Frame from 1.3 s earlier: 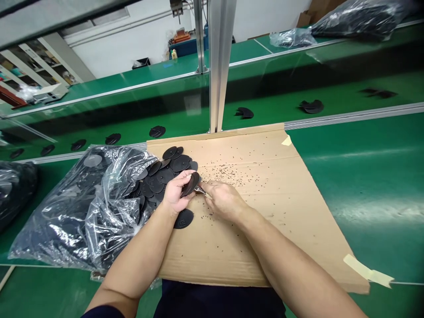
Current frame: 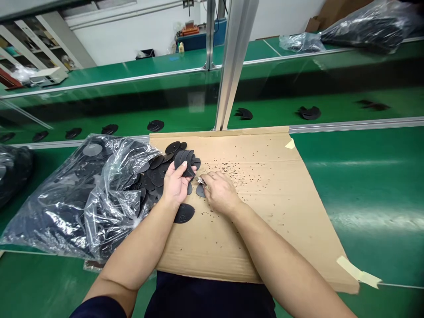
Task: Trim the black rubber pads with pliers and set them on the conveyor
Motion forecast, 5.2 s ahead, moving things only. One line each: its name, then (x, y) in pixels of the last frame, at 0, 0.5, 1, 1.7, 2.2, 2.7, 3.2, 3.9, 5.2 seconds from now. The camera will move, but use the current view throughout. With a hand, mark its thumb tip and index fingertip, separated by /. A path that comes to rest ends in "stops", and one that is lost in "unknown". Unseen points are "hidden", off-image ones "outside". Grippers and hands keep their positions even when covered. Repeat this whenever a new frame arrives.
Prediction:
small cutting pliers: (202, 182) (233, 176) (227, 179) (224, 174) (224, 177) (225, 178) (218, 184) (229, 177) (241, 174)
black rubber pad stack: (185, 162) (197, 171) (193, 167) (198, 171) (201, 172) (201, 174) (201, 176) (197, 170) (196, 167)
single black rubber disc: (201, 190) (216, 174) (205, 171) (209, 173) (212, 174) (212, 175) (209, 173) (205, 171) hidden
left hand: (188, 162)/(182, 160) (203, 170)/(200, 168) (204, 173)/(194, 162) (205, 173)/(201, 168) (206, 176)/(202, 172) (207, 176)/(203, 171) (205, 174)/(205, 173) (202, 171)/(195, 164) (202, 167)/(197, 162)
right hand: (206, 186)/(200, 180) (223, 172)/(223, 166) (216, 178)/(214, 170) (212, 173)/(213, 169) (210, 177)/(215, 178) (211, 177)/(215, 179) (210, 180)/(204, 175) (219, 173)/(215, 167) (231, 166)/(228, 163)

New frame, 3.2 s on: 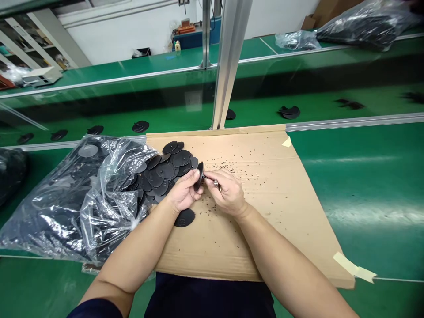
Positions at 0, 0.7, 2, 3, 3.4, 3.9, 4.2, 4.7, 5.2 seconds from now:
small cutting pliers: (216, 183) (227, 176) (239, 173) (228, 171) (226, 170) (231, 168) (229, 176) (223, 176) (206, 177)
black rubber pad stack: (199, 175) (195, 169) (196, 166) (161, 123) stops
black rubber pad stack: (231, 114) (231, 114) (231, 114) (231, 114) (226, 126) (212, 159) (199, 179) (172, 169) (179, 169)
left hand: (202, 173)/(203, 172) (200, 170)/(192, 164) (200, 166)/(195, 161) (216, 117)/(210, 116) unknown
right hand: (208, 180)/(202, 175) (217, 172)/(212, 166) (229, 165)/(226, 162) (224, 165)/(219, 166) (221, 164)/(217, 165) (223, 165)/(229, 151) (217, 174)/(215, 166) (208, 175)/(221, 158) (202, 181)/(204, 163)

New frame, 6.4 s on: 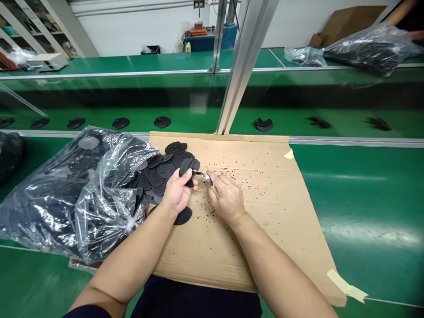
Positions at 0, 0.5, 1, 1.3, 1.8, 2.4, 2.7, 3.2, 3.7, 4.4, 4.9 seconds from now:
small cutting pliers: (209, 180) (215, 181) (212, 184) (204, 190) (203, 192) (203, 192) (189, 205) (211, 192) (226, 181) (224, 181) (223, 184)
black rubber pad stack: (188, 171) (188, 168) (188, 174) (190, 177) (194, 182) (197, 184) (179, 162) (178, 165) (199, 180) (197, 180) (200, 182)
single black rubber disc: (182, 216) (182, 216) (182, 216) (182, 216) (182, 216) (182, 216) (179, 214) (194, 195) (207, 180) stops
left hand: (195, 171)/(189, 170) (194, 169)/(187, 167) (189, 167)/(188, 163) (193, 169)/(195, 165) (196, 173)/(199, 168) (197, 172)/(198, 169) (180, 160)/(176, 160) (185, 165)/(180, 166) (208, 183)/(207, 173) (206, 180)/(202, 174) (208, 186)/(201, 181)
right hand: (210, 183)/(206, 171) (206, 184)/(205, 172) (205, 186)/(202, 175) (201, 193)/(195, 182) (200, 197)/(194, 187) (204, 196)/(197, 191) (188, 209)/(186, 200) (200, 195)/(199, 194) (214, 180)/(216, 179) (212, 179)/(214, 178) (210, 185)/(211, 185)

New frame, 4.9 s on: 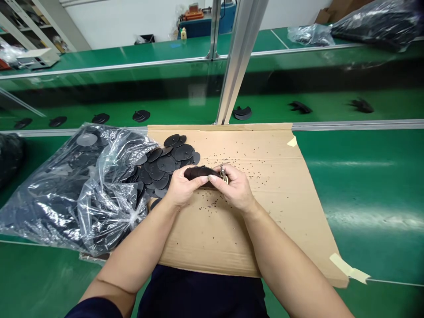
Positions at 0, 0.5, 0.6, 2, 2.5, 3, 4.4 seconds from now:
small cutting pliers: (224, 174) (223, 176) (222, 180) (227, 166) (222, 167) (228, 165) (207, 172)
black rubber pad stack: (199, 173) (200, 172) (200, 171) (187, 106) (172, 114) stops
black rubber pad stack: (242, 113) (242, 113) (242, 113) (242, 113) (227, 106) (208, 97) (184, 168)
left hand: (208, 177)/(201, 172) (205, 169)/(199, 162) (203, 166)/(200, 162) (203, 110)/(200, 99) unknown
right hand: (210, 176)/(212, 176) (211, 174)/(210, 173) (210, 178)/(206, 172) (220, 162)/(217, 160) (220, 162)/(216, 161) (218, 163)/(225, 154) (204, 177)/(204, 167)

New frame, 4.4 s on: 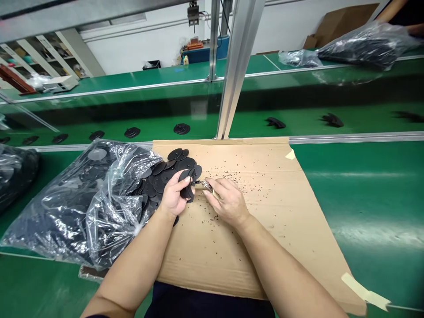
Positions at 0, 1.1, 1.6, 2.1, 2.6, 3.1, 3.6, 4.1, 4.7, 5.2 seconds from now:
small cutting pliers: (208, 185) (213, 187) (207, 194) (205, 196) (206, 198) (226, 182) (195, 171) (221, 174) (218, 176) (214, 178)
black rubber pad stack: (187, 181) (186, 176) (188, 183) (191, 187) (194, 190) (184, 173) (178, 169) (186, 170) (192, 177) (193, 179)
single black rubber disc: hidden hidden hidden hidden hidden (195, 172) (188, 166) (206, 180) (199, 180) (200, 180)
left hand: (191, 179)/(188, 172) (189, 174)/(183, 170) (191, 172)/(192, 172) (195, 175)/(197, 175) (199, 179)/(199, 178) (178, 168)/(178, 168) (176, 170)/(175, 169) (184, 172)/(185, 171) (198, 180)/(194, 172) (197, 181)/(196, 173)
right hand: (206, 190)/(205, 180) (210, 188)/(207, 179) (203, 196)/(200, 186) (201, 200)/(196, 190) (209, 202)/(199, 195) (216, 181)/(213, 177) (199, 175)/(193, 170) (210, 179)/(211, 172) (205, 180)/(208, 174) (202, 180)/(204, 178)

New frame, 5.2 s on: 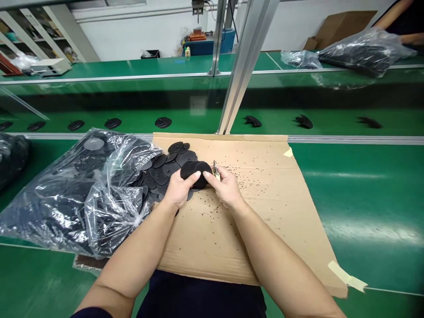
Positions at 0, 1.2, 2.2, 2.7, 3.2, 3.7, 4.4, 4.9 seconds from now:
small cutting pliers: (217, 171) (214, 182) (234, 168) (249, 167) (250, 165) (248, 167) (219, 175) (212, 172)
black rubber pad stack: (193, 172) (197, 174) (193, 126) (185, 126) stops
black rubber pad stack: (252, 121) (252, 121) (252, 121) (249, 120) (249, 120) (248, 141) (197, 171) (187, 163)
left hand: (201, 173)/(198, 166) (199, 171)/(200, 167) (201, 123)/(200, 111) (252, 131)/(251, 124) (253, 122)/(250, 123) (238, 137)/(230, 130) (200, 169)/(195, 165) (190, 163)/(185, 164)
right hand: (205, 173)/(206, 171) (204, 179)/(200, 175) (227, 163)/(227, 159) (246, 159)/(239, 161) (248, 158)/(241, 162) (245, 158)/(238, 160) (208, 173)/(213, 163) (205, 176)/(207, 160)

